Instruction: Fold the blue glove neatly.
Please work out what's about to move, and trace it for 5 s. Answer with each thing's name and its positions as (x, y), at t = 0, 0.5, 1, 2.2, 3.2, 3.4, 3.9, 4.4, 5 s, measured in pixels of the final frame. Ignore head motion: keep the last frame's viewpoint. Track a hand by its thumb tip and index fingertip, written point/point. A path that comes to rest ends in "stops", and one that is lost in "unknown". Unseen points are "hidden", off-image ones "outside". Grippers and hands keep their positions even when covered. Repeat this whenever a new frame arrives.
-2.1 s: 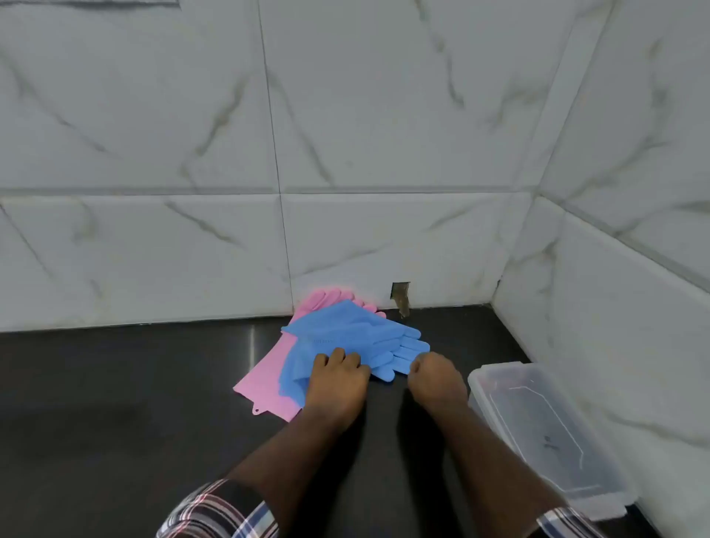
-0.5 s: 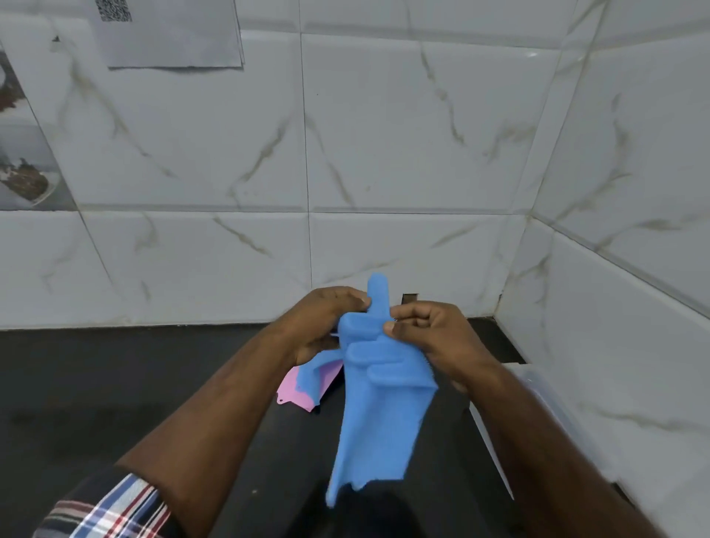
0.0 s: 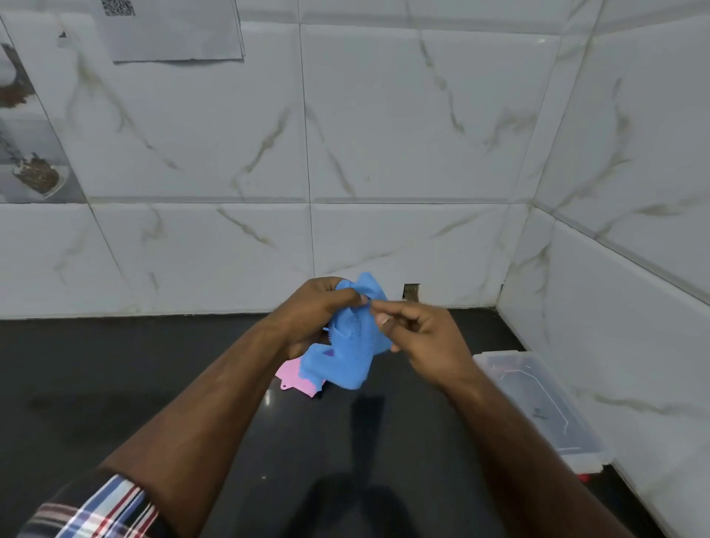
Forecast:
blue rubber glove: (355, 333) (354, 371) (352, 437) (330, 460) (352, 477) (342, 483) stops
blue rubber glove: (314, 364) (314, 364) (314, 364) (314, 364) (314, 364) (314, 364) (348, 326) (344, 368) (358, 378)
left hand: (368, 299)/(359, 301) (330, 312)/(348, 317) (267, 411)/(282, 412) (288, 516)/(288, 490) (303, 496)/(294, 436) (317, 440)/(309, 405) (319, 373)/(310, 363) (301, 374)/(306, 373) (332, 375)/(324, 362)
right hand: (379, 315)/(372, 300) (390, 391)/(382, 364) (412, 395)/(411, 393) (395, 484)/(388, 478) (427, 494)/(415, 440) (398, 440)/(391, 413) (352, 397)/(352, 385) (361, 390)/(362, 382) (365, 393)/(368, 383)

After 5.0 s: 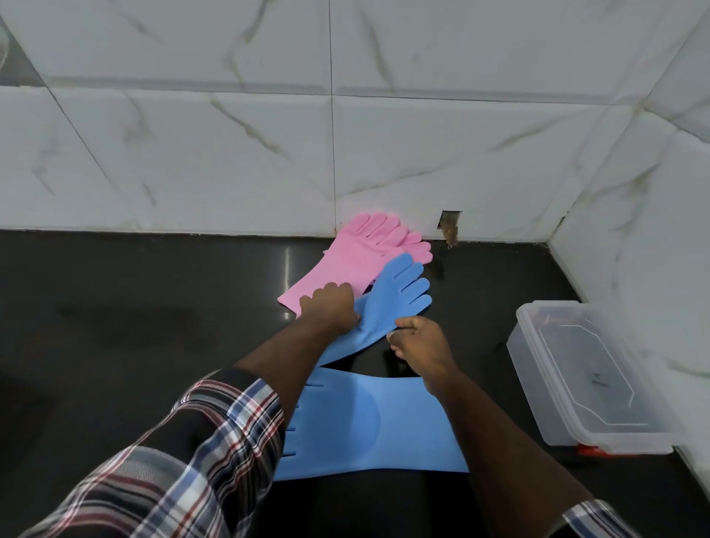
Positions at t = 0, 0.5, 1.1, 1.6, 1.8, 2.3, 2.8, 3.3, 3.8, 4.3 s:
blue rubber glove: (379, 311) (373, 308) (396, 301) (353, 291) (354, 309) (357, 354) (387, 345) (380, 357) (356, 401) (354, 399)
left hand: (352, 313)/(344, 297) (379, 267)/(385, 270) (325, 239)/(322, 253) (325, 226)/(342, 247) unknown
right hand: (390, 336)/(393, 324) (400, 309)/(392, 317) (421, 263)/(423, 237) (380, 302)/(372, 280) (394, 291)/(406, 244) (372, 313)/(368, 312) (366, 298)/(374, 300) (421, 356)/(434, 361) (431, 377)/(431, 366) (433, 387)/(442, 337)

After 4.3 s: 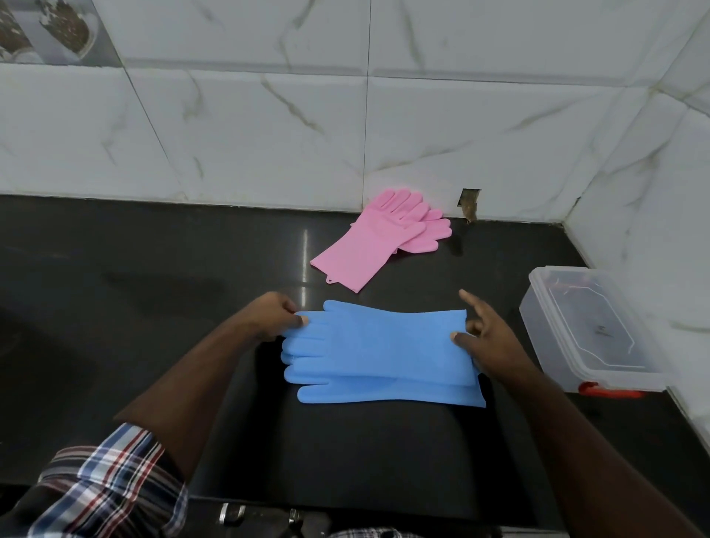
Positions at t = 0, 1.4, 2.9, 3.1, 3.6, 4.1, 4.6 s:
blue rubber glove: (379, 345) (383, 365) (384, 354) (378, 340) (385, 337) stops
left hand: (304, 319)/(297, 322) (302, 330)/(300, 333) (312, 313)/(304, 320) (307, 297)/(302, 297) (341, 369)/(344, 353) (340, 362)/(345, 354) (368, 332)/(359, 299)
right hand: (451, 335)/(460, 293) (459, 336)/(465, 336) (452, 325)/(454, 328) (446, 324)/(448, 304) (452, 365)/(449, 357) (460, 371)/(451, 361) (390, 336)/(397, 311)

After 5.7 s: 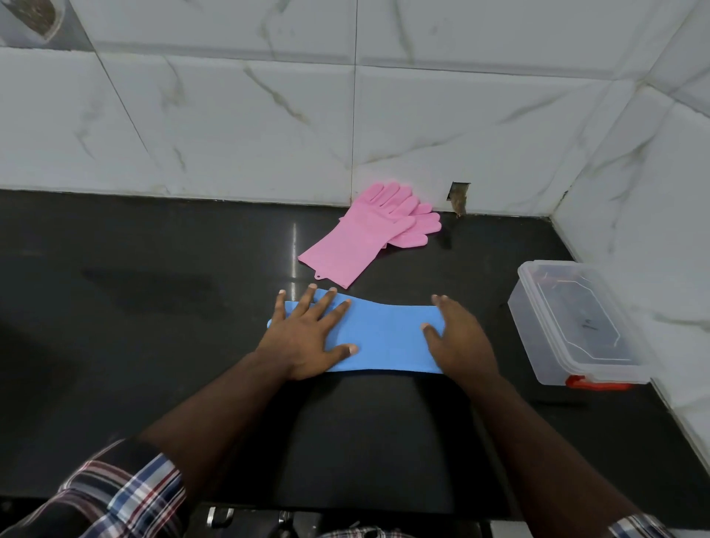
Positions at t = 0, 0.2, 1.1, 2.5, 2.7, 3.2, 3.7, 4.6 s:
blue rubber glove: hidden hidden hidden (325, 360) (327, 360) (326, 364) (314, 327) (305, 331)
blue rubber glove: (375, 336) (375, 336) (385, 337) (331, 333) (331, 336) (331, 336) (317, 357) (310, 367)
left hand: (353, 340)/(346, 295) (370, 354)/(368, 304) (366, 360)/(370, 301) (364, 267)/(359, 278) (374, 291)/(373, 278) (361, 284)/(362, 274) (284, 324)/(294, 317) (266, 327)/(271, 320)
right hand: (426, 324)/(437, 296) (463, 340)/(473, 331) (444, 346)/(452, 309) (364, 315)/(366, 253) (366, 315)/(362, 264) (336, 351)/(360, 298) (366, 348)/(356, 302) (341, 339)/(346, 311)

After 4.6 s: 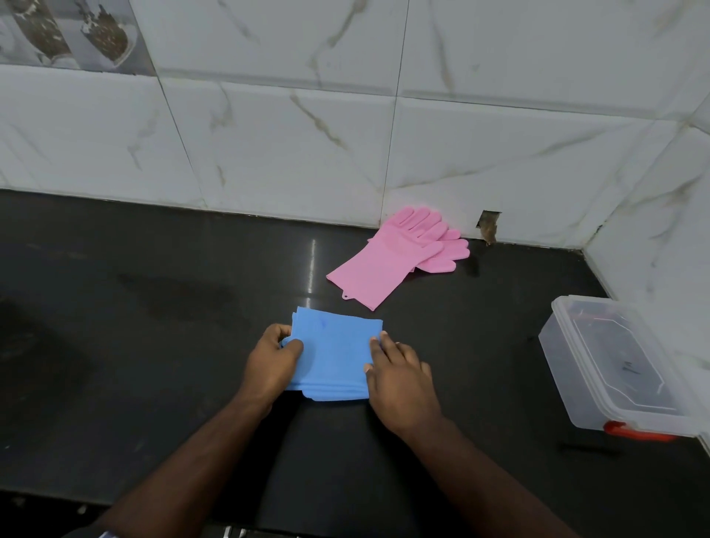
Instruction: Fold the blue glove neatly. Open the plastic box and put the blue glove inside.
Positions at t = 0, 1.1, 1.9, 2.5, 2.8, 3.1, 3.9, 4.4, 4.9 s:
blue rubber glove: (335, 388) hidden hidden (319, 392) stops
clear plastic box with red latches: (617, 372) (617, 372) (617, 372) (617, 372) (617, 372) (601, 372) (454, 344) (449, 341) (450, 338)
clear plastic lid: (629, 362) (629, 362) (629, 362) (629, 362) (629, 362) (610, 357) (456, 329) (451, 327) (451, 326)
left hand: (296, 345)/(301, 339) (341, 349)/(329, 317) (342, 351)/(329, 317) (441, 341)/(434, 298) (543, 355)/(527, 314) (584, 371)/(570, 339) (425, 321)/(426, 310) (423, 320)/(426, 304) (427, 321)/(421, 305)
right hand: (369, 363)/(373, 335) (353, 348)/(358, 319) (352, 349)/(360, 319) (453, 339)/(456, 301) (551, 336)/(557, 305) (636, 356)/(656, 341) (495, 319)/(496, 320) (493, 316)/(489, 325) (494, 310)/(494, 312)

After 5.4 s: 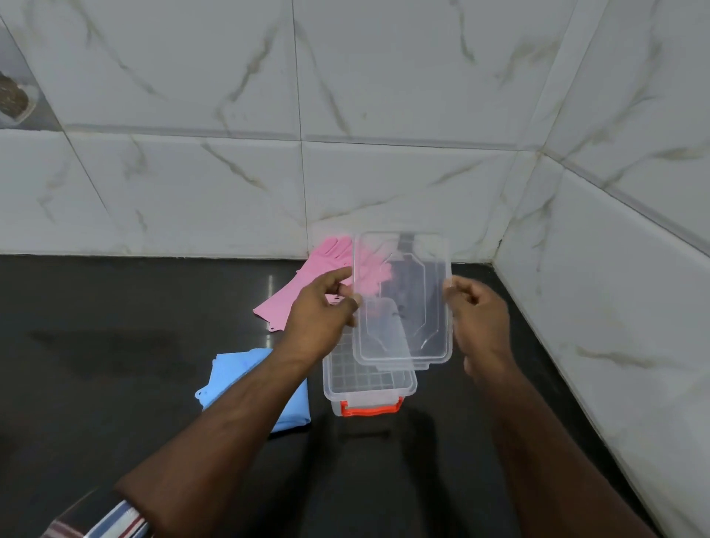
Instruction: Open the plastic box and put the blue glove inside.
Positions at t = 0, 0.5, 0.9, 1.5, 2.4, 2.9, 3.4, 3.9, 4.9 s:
blue rubber glove: (235, 377) (235, 377) (235, 377) (235, 377) (258, 390) (250, 394) (215, 317) (244, 350) (352, 344)
blue rubber glove: (245, 430) (245, 430) (245, 430) (256, 429) (273, 429) (274, 426) (246, 332) (262, 348) (357, 342)
clear plastic lid: (402, 300) (459, 343) (459, 373) stops
left hand: (355, 296)/(352, 270) (407, 337)/(427, 331) (416, 344)/(430, 340) (304, 319)/(318, 311) (248, 378)/(263, 351) (250, 376)/(250, 357) (216, 292)/(257, 320) (230, 325)/(249, 313) (338, 320)/(332, 316)
right hand: (451, 281)/(445, 280) (487, 346)/(495, 327) (484, 376)/(491, 357) (422, 331)/(429, 315) (278, 377)/(303, 350) (249, 373)/(268, 359) (234, 348)/(222, 329) (287, 320)/(306, 303) (377, 320)/(376, 299)

